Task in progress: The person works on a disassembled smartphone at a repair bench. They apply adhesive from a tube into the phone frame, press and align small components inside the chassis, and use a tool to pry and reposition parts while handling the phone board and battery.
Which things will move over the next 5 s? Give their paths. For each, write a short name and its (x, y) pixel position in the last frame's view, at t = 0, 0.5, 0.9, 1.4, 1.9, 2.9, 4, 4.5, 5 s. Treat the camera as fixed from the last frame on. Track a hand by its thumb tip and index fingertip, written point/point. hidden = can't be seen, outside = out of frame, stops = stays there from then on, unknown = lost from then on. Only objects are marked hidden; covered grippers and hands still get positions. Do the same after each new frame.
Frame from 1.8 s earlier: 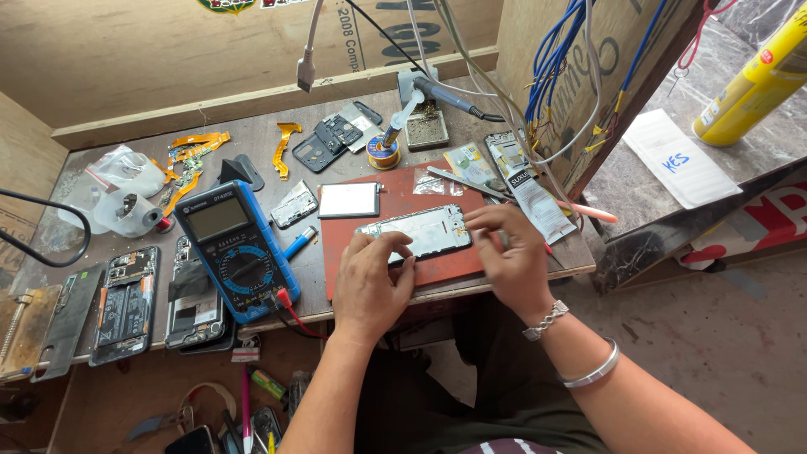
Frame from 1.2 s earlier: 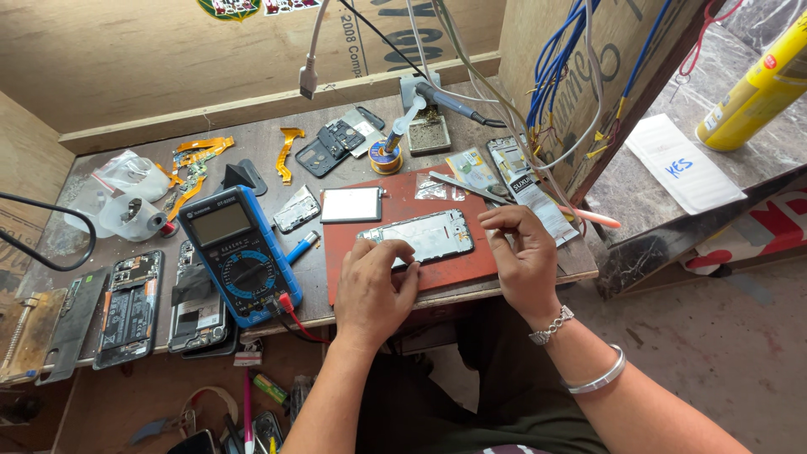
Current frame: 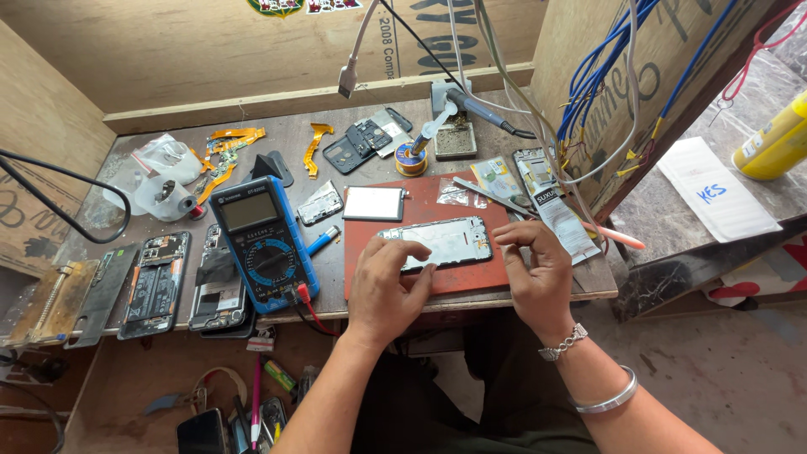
small green circuit board with thin wire: hidden hidden hidden hidden hidden hidden hidden (416, 224) (473, 265)
left hand: (430, 268)/(424, 256) (377, 126)/(370, 123) (384, 112)/(377, 97) (401, 142)/(364, 102) (394, 147)/(357, 97) (376, 121)/(362, 105) (361, 74)/(339, 72) (409, 184)/(385, 172) (470, 228)/(444, 214)
right hand: (509, 247)/(503, 242) (505, 255)/(498, 248) (503, 271)/(498, 264) (502, 278)/(498, 272) (501, 277)/(497, 272) (501, 279)/(497, 275) (501, 264)/(494, 260) (500, 247)/(498, 238) (478, 278)/(481, 259)

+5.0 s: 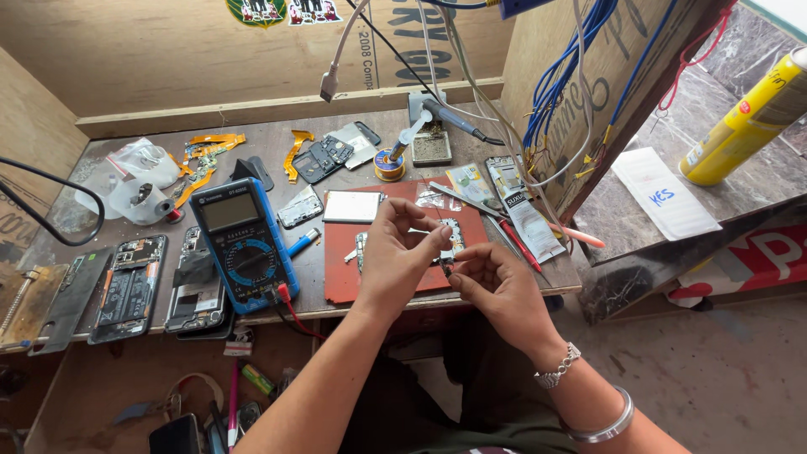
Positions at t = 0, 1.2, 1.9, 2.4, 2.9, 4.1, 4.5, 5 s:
small green circuit board with thin wire: (449, 266) (476, 234) (477, 225) (476, 231) stops
left hand: (446, 230)/(421, 217) (429, 262)/(426, 257) (432, 264)/(431, 259) (432, 263)/(431, 262) stops
right hand: (454, 279)/(457, 261) (482, 242)/(485, 219) (481, 232)/(484, 217) (481, 236)/(483, 220) (480, 241)/(482, 225) (480, 239)/(481, 227) (483, 240)/(488, 227) (485, 234)/(486, 225)

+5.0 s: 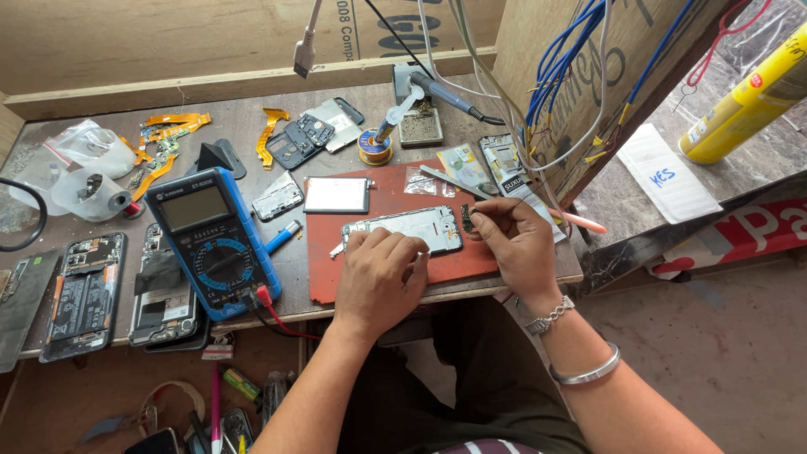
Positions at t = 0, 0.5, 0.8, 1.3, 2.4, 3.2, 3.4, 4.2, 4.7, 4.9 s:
small green circuit board with thin wire: (468, 218) (448, 211) (447, 214) (448, 215) (437, 246) (434, 236) (446, 222) stops
left hand: (421, 257)/(421, 256) (420, 255)/(420, 254) (420, 255)/(421, 255) (421, 255)/(420, 255) (422, 252)/(422, 239) (423, 254)/(416, 253) stops
right hand: (478, 218)/(479, 209) (455, 208)/(457, 203) (454, 204)/(453, 200) (454, 207)/(454, 202) (436, 233)/(427, 203) (448, 231)/(447, 208) (460, 214)/(457, 192) (454, 201)/(449, 186) (448, 201)/(441, 184) (447, 200)/(440, 184)

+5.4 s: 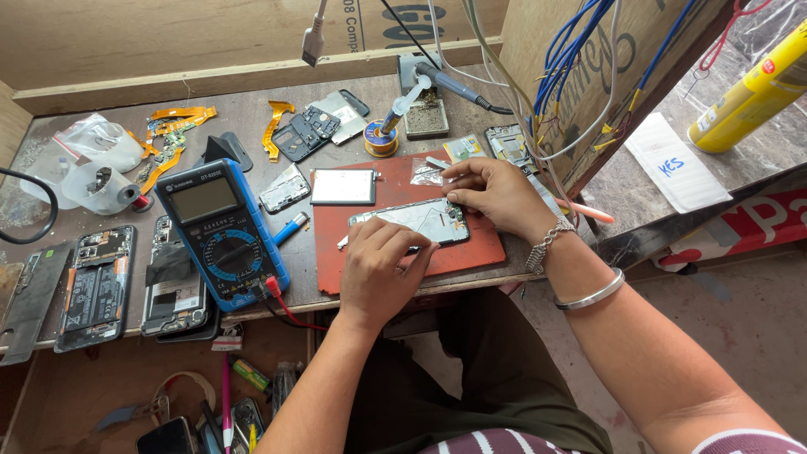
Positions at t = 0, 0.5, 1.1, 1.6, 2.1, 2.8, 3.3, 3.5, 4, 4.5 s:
right hand: (449, 195)/(444, 179) (451, 195)/(445, 180) (452, 196)/(449, 184) (467, 200)/(458, 184) (467, 211)/(452, 188) (460, 212)/(455, 194) (457, 211)/(448, 187) (457, 210)/(448, 188) (455, 213)/(456, 203) (458, 214)/(458, 205)

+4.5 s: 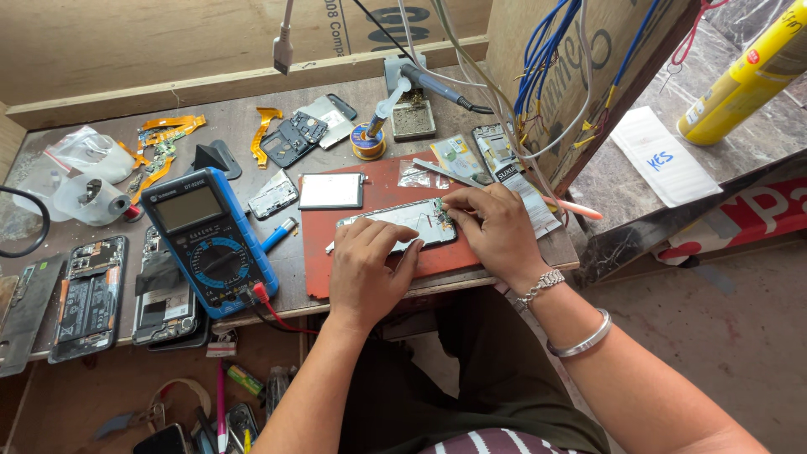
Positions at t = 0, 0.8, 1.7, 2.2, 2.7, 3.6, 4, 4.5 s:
left hand: (418, 244)/(411, 241) (418, 244)/(411, 242) (420, 244)/(413, 243) (420, 244)/(415, 243) (428, 248)/(422, 236) (447, 253)/(437, 221) stops

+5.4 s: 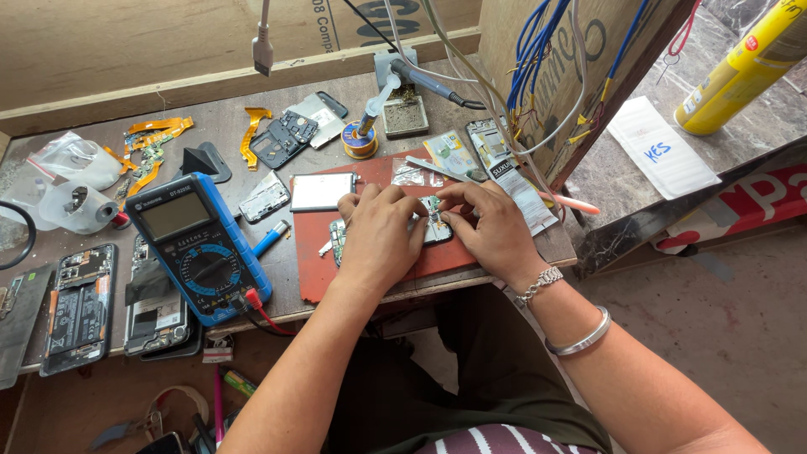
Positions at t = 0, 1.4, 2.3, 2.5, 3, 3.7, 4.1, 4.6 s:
left hand: (424, 222)/(420, 218) (418, 186)/(426, 189) (420, 190)/(414, 171) stops
right hand: (443, 216)/(442, 195) (445, 217)/(440, 198) (443, 218)/(442, 200) (444, 218)/(444, 202) (446, 218)/(449, 213) stops

